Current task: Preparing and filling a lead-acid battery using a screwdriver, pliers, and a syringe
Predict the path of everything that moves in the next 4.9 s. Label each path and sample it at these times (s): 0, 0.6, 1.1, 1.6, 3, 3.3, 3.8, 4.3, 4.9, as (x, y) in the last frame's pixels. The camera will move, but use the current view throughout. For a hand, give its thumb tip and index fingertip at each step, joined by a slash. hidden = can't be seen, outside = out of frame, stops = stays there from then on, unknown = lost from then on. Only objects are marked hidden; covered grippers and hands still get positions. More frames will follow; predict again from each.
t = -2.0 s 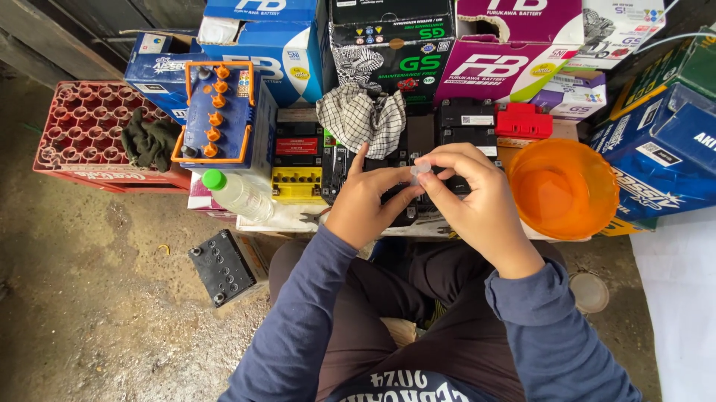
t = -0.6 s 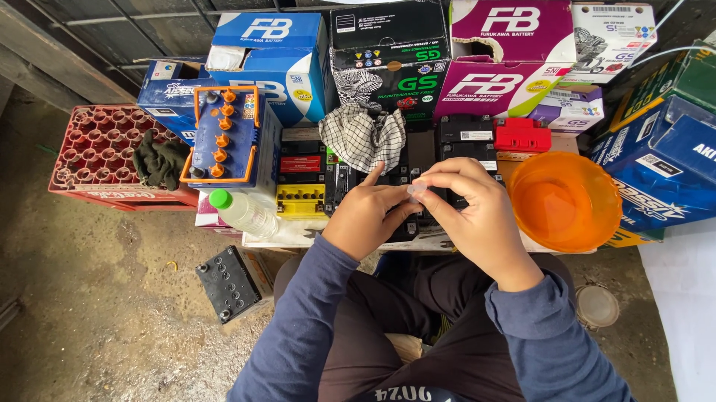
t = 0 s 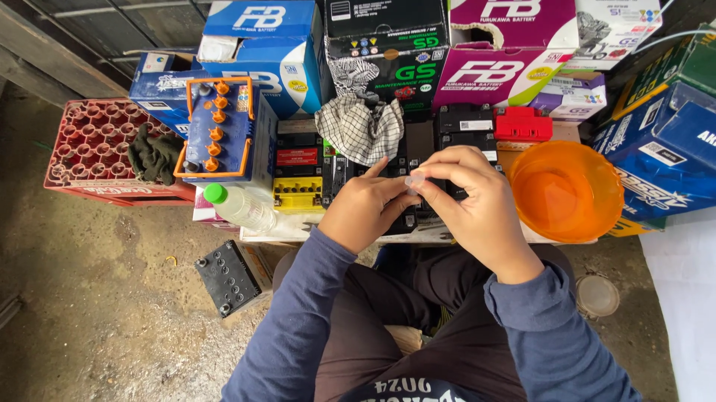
left hand: (413, 197)/(414, 183) (411, 197)/(414, 185) (412, 198)/(411, 188) (416, 203)/(415, 148) (419, 189)/(392, 135) (414, 188)/(389, 136) (418, 190)/(387, 135) (414, 193)/(397, 140) (409, 196)/(396, 160)
right hand: (415, 183)/(416, 175) (415, 179)/(417, 173) (414, 180)/(417, 173) (423, 170)/(425, 167) (412, 175)/(418, 168) (417, 176)/(421, 168) (416, 181)/(420, 173) stops

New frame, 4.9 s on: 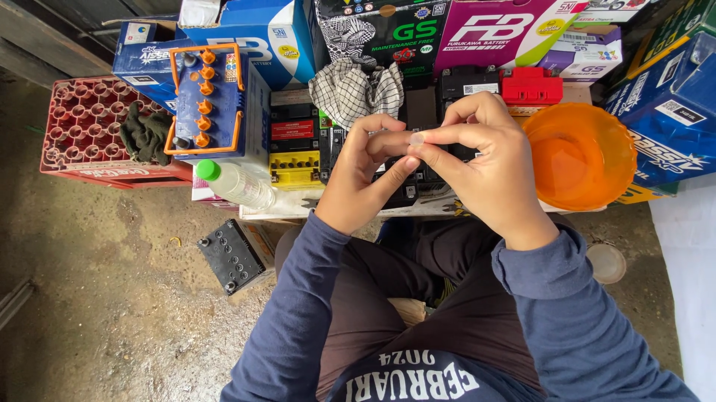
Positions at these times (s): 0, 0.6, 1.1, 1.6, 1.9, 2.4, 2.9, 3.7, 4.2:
left hand: (413, 167)/(398, 128) (412, 166)/(397, 134) (411, 166)/(392, 144) (411, 166)/(389, 148) (411, 166)/(388, 150) (412, 167)/(386, 152) (413, 165)/(388, 153) (413, 163)/(388, 109) (415, 163)/(368, 83)
right hand: (418, 150)/(422, 141) (418, 148)/(421, 139) (419, 147)/(422, 138) (420, 147)/(422, 137) (420, 146)/(422, 136) (420, 145)/(423, 133) (423, 142)/(427, 132) (415, 148)/(435, 89) (418, 148)/(450, 89)

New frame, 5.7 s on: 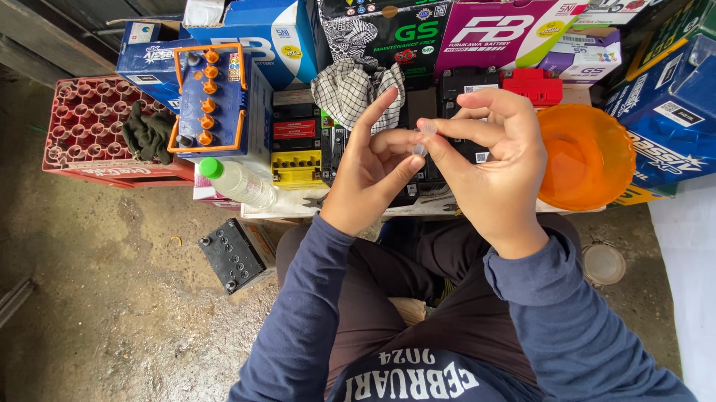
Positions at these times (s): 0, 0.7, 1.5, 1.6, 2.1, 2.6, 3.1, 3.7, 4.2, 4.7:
clear plastic syringe: (422, 144) (423, 145) (424, 144) (425, 144) (425, 144) (426, 143) (422, 143) (421, 163) (296, 275) (213, 349)
left hand: (419, 166)/(393, 93) (418, 166)/(394, 94) (420, 167)/(397, 97) (420, 167)/(397, 97) (420, 168)/(397, 97) (420, 168)/(399, 97) (418, 168)/(388, 92) (408, 191)/(383, 113) (265, 278)/(225, 246) (256, 372)/(216, 351)
right hand: (424, 142)/(447, 111) (430, 141)/(459, 103) (431, 136)/(443, 121) (431, 137)/(445, 121) (432, 135)/(445, 122) (432, 134)/(447, 121) (428, 139)/(454, 108) (448, 162)/(518, 131) (322, 295)/(305, 266) (250, 365)/(224, 362)

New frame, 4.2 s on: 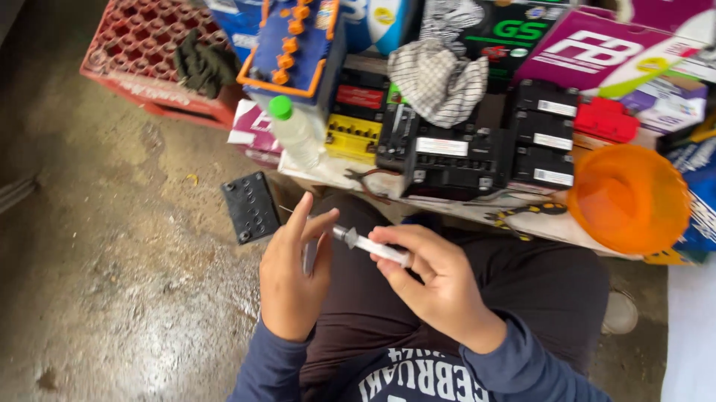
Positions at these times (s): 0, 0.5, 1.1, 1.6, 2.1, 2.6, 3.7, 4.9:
clear plastic syringe: (364, 243) (247, 296) (229, 316) (232, 326) (231, 325) (232, 326) (232, 324) (234, 321)
left hand: (325, 239)/(305, 195) (283, 330)/(247, 299) (276, 341)/(226, 311) (270, 347)/(225, 320) (273, 344)/(239, 320) (274, 342)/(243, 320) (272, 341)/(245, 325) (272, 335)/(252, 327)
right hand: (383, 270)/(376, 236) (282, 321)/(260, 310) (261, 341)/(243, 334) (250, 331)/(219, 318) (239, 360)/(218, 316) (241, 362)/(223, 319) (244, 353)/(227, 327) (244, 345)/(233, 326)

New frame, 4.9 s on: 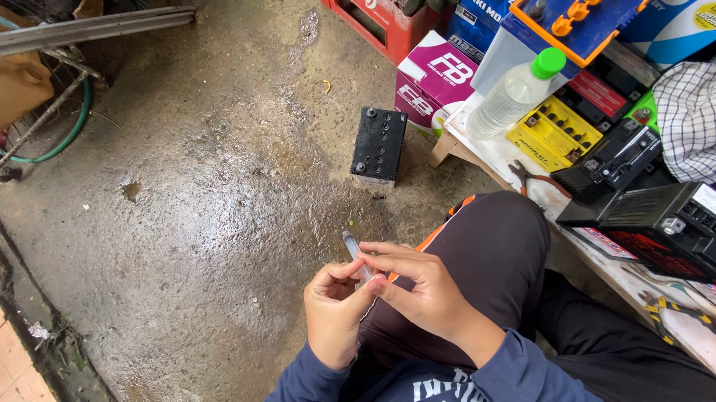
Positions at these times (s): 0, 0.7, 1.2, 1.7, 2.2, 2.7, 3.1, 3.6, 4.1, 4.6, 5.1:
clear plastic syringe: (357, 256) (373, 242) (432, 237) outside outside outside outside outside outside outside outside
left hand: (377, 287)/(361, 268) (388, 277)/(374, 243) (432, 280)/(422, 235) (544, 291)/(566, 268) (684, 292)/outside outside (715, 295)/outside outside outside stops
right hand: (369, 289)/(361, 263) (387, 277)/(382, 236) (439, 256)/(446, 237) outside outside outside outside outside outside outside outside

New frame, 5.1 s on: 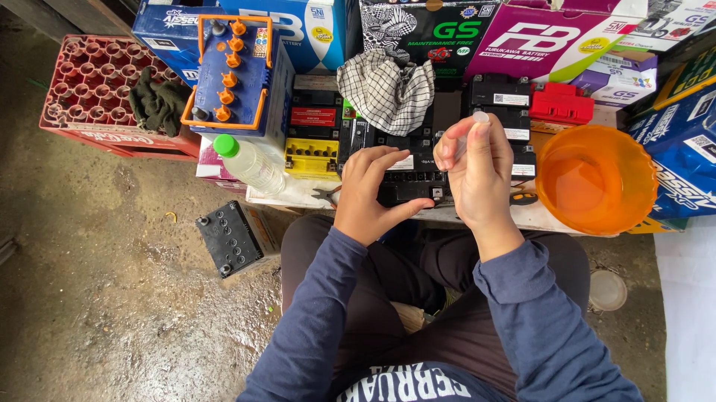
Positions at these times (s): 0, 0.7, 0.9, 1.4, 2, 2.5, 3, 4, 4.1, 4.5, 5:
clear plastic syringe: (463, 142) (462, 142) (462, 142) (452, 147) (457, 151) (457, 152) (460, 150) (505, 132) (503, 136) (331, 233) (239, 287)
left hand: (431, 203)/(408, 150) (432, 203)/(408, 150) (432, 203)/(407, 148) (439, 176)/(440, 127) (443, 172)/(446, 154) (448, 172)/(446, 156) (448, 171)/(445, 158) (392, 166)/(387, 125) (350, 176)/(341, 137) (224, 251)/(202, 219) (155, 303)/(136, 270)
right hand: (484, 123)/(452, 134) (482, 124)/(447, 143) (482, 124)/(448, 145) (454, 141)/(447, 130) (464, 134)/(457, 133) (465, 135)/(458, 129) (467, 131)/(463, 124) (480, 147)/(539, 73) (474, 152)/(570, 78) (326, 252)/(354, 203) (242, 303)/(234, 270)

